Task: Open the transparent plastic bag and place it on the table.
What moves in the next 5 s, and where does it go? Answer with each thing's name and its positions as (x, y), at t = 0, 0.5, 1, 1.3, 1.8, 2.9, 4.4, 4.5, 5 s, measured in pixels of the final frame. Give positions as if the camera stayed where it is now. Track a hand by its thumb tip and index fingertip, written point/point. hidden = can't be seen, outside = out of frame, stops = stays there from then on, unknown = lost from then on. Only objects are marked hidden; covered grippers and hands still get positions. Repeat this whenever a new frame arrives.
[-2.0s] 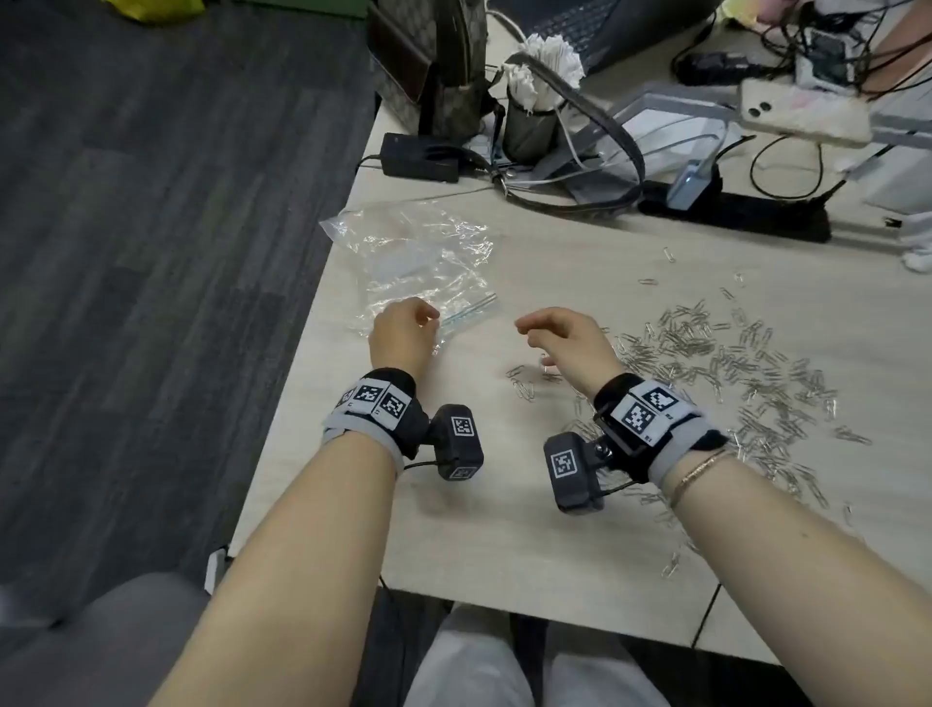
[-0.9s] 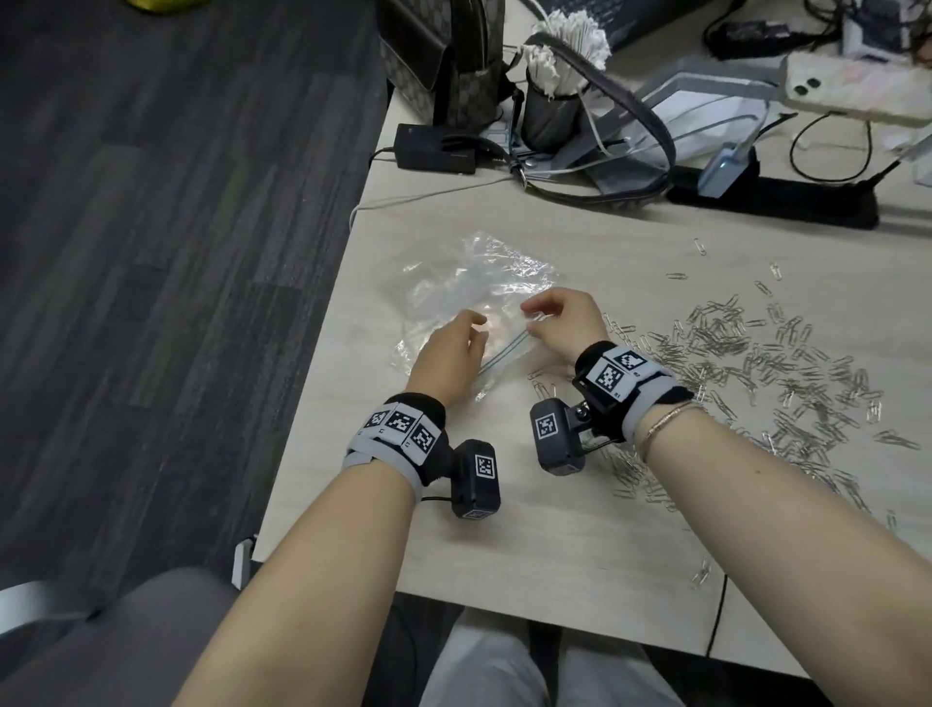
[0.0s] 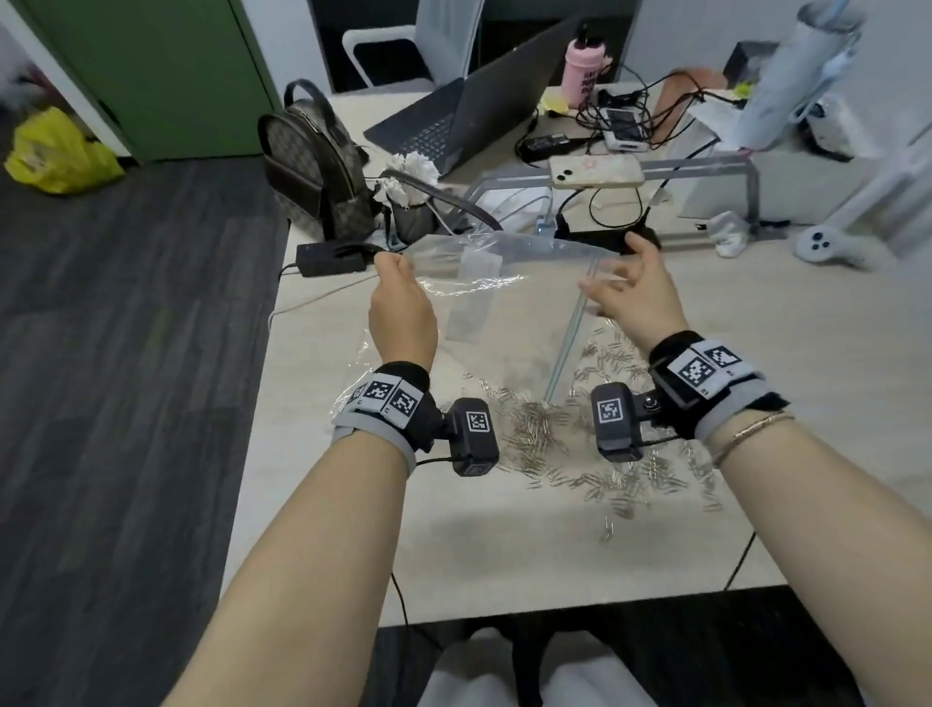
clear zip bag with blue seal: (495, 309) (624, 310) (746, 351) (815, 378) (922, 404) (908, 437) (929, 402) outside outside
left hand: (400, 261)/(406, 273) (530, 288)/(525, 302) (650, 316)/(635, 338) (710, 347)/(702, 357) outside/(918, 370) (870, 381)/(877, 381) (854, 404)/(855, 379) (868, 424)/(881, 394) outside
right hand: (584, 282)/(621, 240) (715, 332)/(705, 324) (868, 375)/(838, 375) outside/(906, 376) (925, 431)/(915, 359) outside outside outside outside

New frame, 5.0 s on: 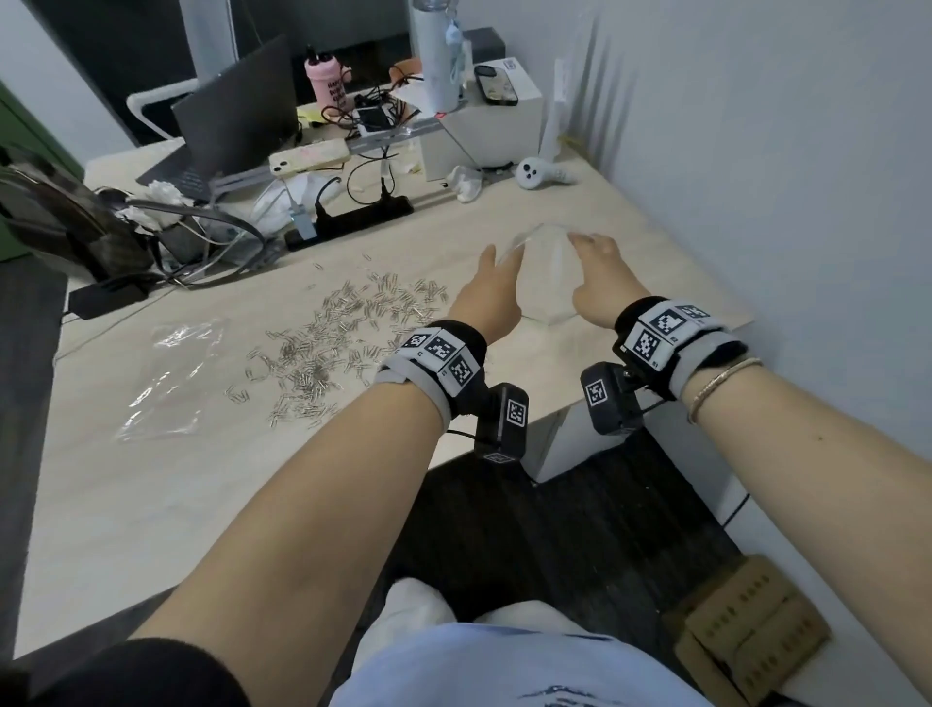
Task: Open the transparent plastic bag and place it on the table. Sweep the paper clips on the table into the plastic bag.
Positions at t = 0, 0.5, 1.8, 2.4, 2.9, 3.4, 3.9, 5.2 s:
clear zip bag with blue seal: (546, 277) (602, 382) (443, 471) (412, 482) (414, 480) (414, 474) (406, 469) (369, 466)
pile of silver paper clips: (342, 338) (342, 338) (342, 338) (342, 338) (331, 321) (338, 326) (328, 314) (289, 314)
left hand: (495, 302)/(519, 246) (538, 343)/(556, 315) (395, 435)/(412, 429) (371, 455)/(384, 449) (375, 456)/(386, 452) (369, 451)/(385, 446) (364, 443)/(375, 441) (320, 427)/(332, 420)
right hand: (589, 289)/(572, 239) (657, 341)/(635, 324) (447, 397)/(434, 401) (465, 369)/(472, 334) (398, 388)/(401, 355) (438, 325)/(440, 298) (386, 359)/(382, 335) (345, 313)/(337, 294)

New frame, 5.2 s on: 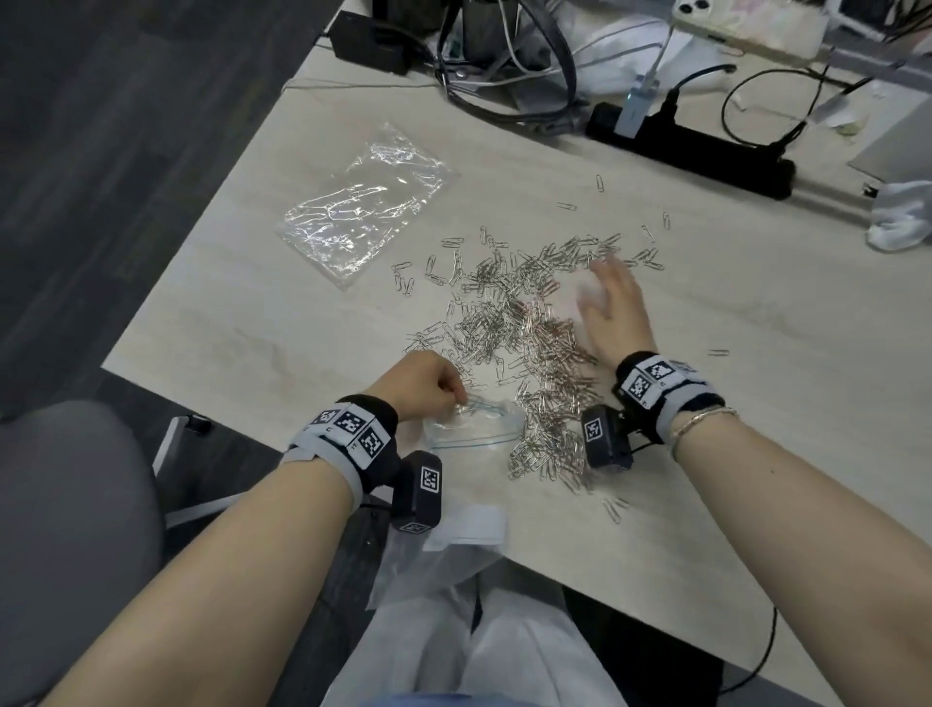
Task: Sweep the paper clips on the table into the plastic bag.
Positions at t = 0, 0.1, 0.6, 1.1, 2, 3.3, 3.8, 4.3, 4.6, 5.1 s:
clear zip bag with blue seal: (459, 496) (461, 493) (471, 485) (474, 481) (459, 494) (453, 519) (429, 494) (439, 518) (434, 531) (437, 539)
pile of silver paper clips: (527, 338) (528, 338) (521, 341) (519, 335) (500, 372) (490, 379) (497, 393) (490, 387) (486, 401) (466, 420)
left hand: (448, 403)/(465, 404) (450, 403)/(466, 401) (455, 396)/(468, 398) (457, 392)/(470, 393) (429, 404)/(448, 408) (422, 436)/(442, 445) (389, 410)/(414, 418) (413, 449)/(429, 461) (418, 448)/(434, 462) (422, 449)/(437, 462)
right hand: (583, 292)/(594, 255) (619, 269)/(641, 235) (580, 241)/(603, 214) (541, 236)/(548, 200) (439, 304)/(432, 264) (470, 348)/(455, 318) (488, 291)/(499, 260) (434, 394)/(421, 362) (547, 330)/(565, 296) (470, 377)/(478, 336)

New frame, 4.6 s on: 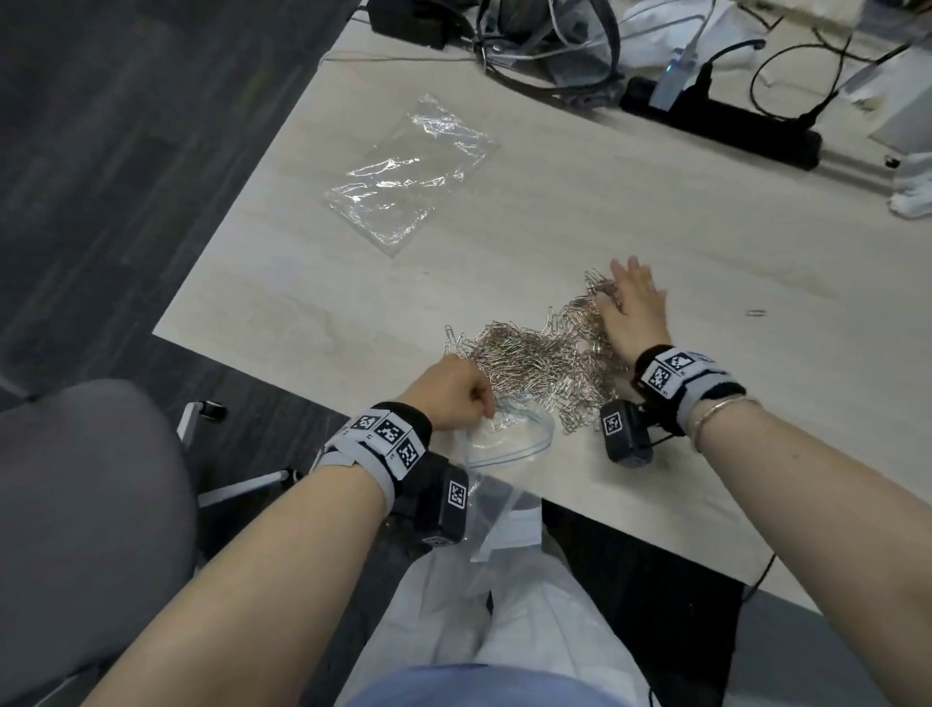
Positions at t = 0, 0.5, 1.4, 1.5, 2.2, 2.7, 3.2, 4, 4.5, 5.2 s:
clear zip bag with blue seal: (495, 484) (499, 492) (507, 493) (509, 494) (513, 513) (494, 521) (470, 560) (437, 532) (451, 530) (501, 571)
pile of silver paper clips: (550, 354) (529, 366) (546, 361) (537, 360) (543, 366) (529, 360) (527, 361) (503, 365) (489, 380) (507, 389)
left hand: (476, 406)/(492, 419) (480, 407)/(495, 419) (487, 411)/(500, 424) (482, 413)/(502, 427) (477, 436)/(499, 444) (458, 443)/(480, 452) (440, 473)/(461, 485) (418, 489)/(438, 480) (422, 494)/(444, 475) (485, 551)/(519, 524)
right hand: (598, 292)/(612, 260) (524, 337)/(527, 300) (638, 334)/(664, 307) (603, 342)/(627, 312) (678, 448)/(715, 422) (565, 393)/(609, 364) (569, 360)/(597, 333) (529, 308)/(556, 287) (484, 352)/(494, 313) (506, 591)/(525, 539)

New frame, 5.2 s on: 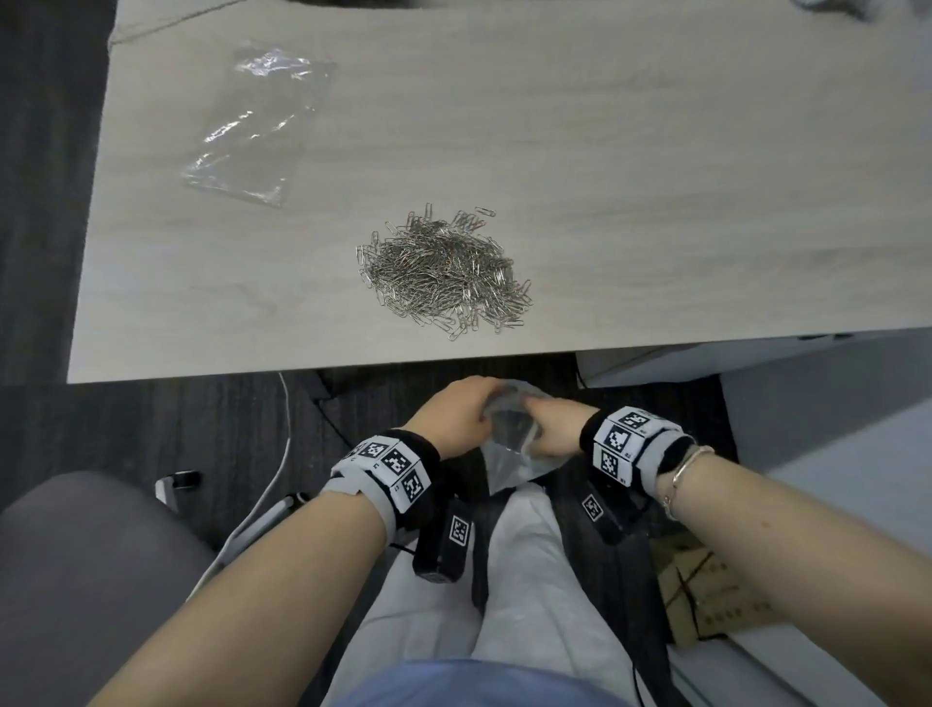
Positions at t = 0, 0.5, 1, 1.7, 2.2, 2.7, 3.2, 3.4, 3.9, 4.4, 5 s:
clear zip bag with blue seal: (511, 433) (509, 428) (488, 412) (499, 410) (498, 406) (486, 413) (480, 410) (478, 414) (465, 411) stops
left hand: (488, 419)/(508, 387) (468, 411)/(486, 406) (461, 394)/(458, 388) (484, 389)/(475, 386) (481, 385)/(472, 375) (470, 383)/(464, 376) (461, 385)/(447, 370) (461, 383)/(449, 374) (446, 384)/(434, 368) (448, 387)/(442, 381) (445, 385)/(429, 373)
right hand: (523, 446)/(521, 403) (519, 432)/(527, 417) (543, 316)/(528, 278) (512, 364)/(497, 316) (521, 335)/(500, 291) (503, 384)/(473, 345) (508, 353)/(501, 305) (490, 383)/(473, 335) (470, 352)/(451, 305) (480, 385)/(450, 356) (476, 387)/(456, 341)

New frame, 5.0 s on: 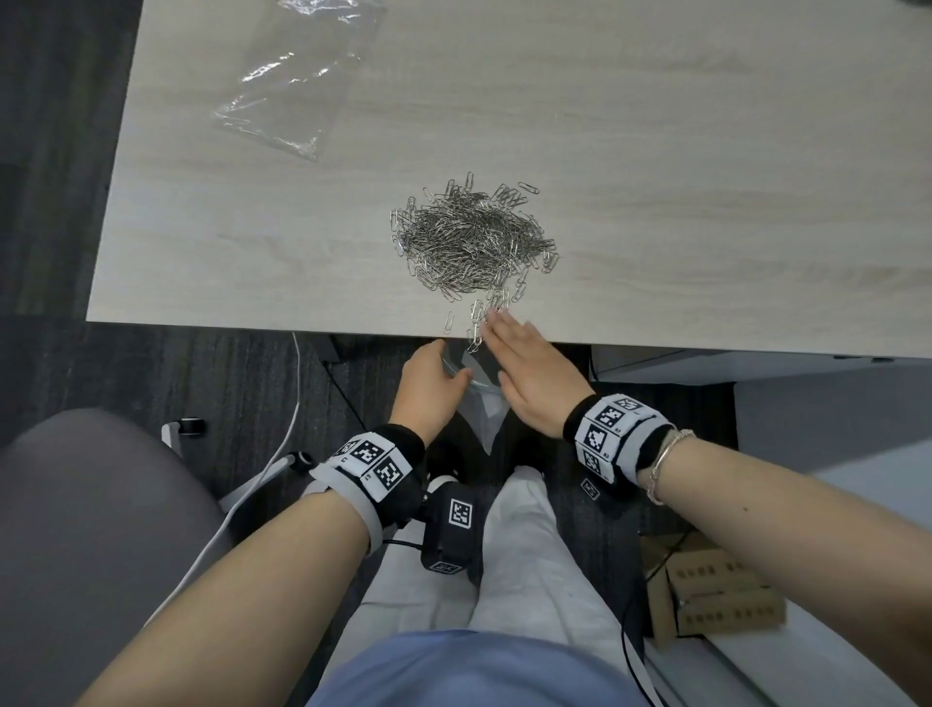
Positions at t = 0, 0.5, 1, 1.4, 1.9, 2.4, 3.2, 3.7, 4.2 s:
clear zip bag with blue seal: (485, 396) (484, 389) (465, 396) (462, 395) (464, 392) (457, 401) (487, 396) (496, 384) (496, 386)
left hand: (469, 366)/(453, 351) (464, 369)/(449, 346) (453, 366)/(437, 350) (445, 368)/(431, 348) (443, 366)/(429, 344) (441, 367)/(439, 359) (471, 369)/(461, 358) (474, 371)/(461, 352) (478, 368)/(464, 350)
right hand: (501, 371)/(485, 321) (516, 325)/(515, 273) (478, 379)/(455, 340) (462, 346)/(449, 301) (475, 342)/(457, 302) (458, 373)/(432, 340) (491, 366)/(471, 327) (540, 278)/(539, 234) (508, 334)/(503, 282)

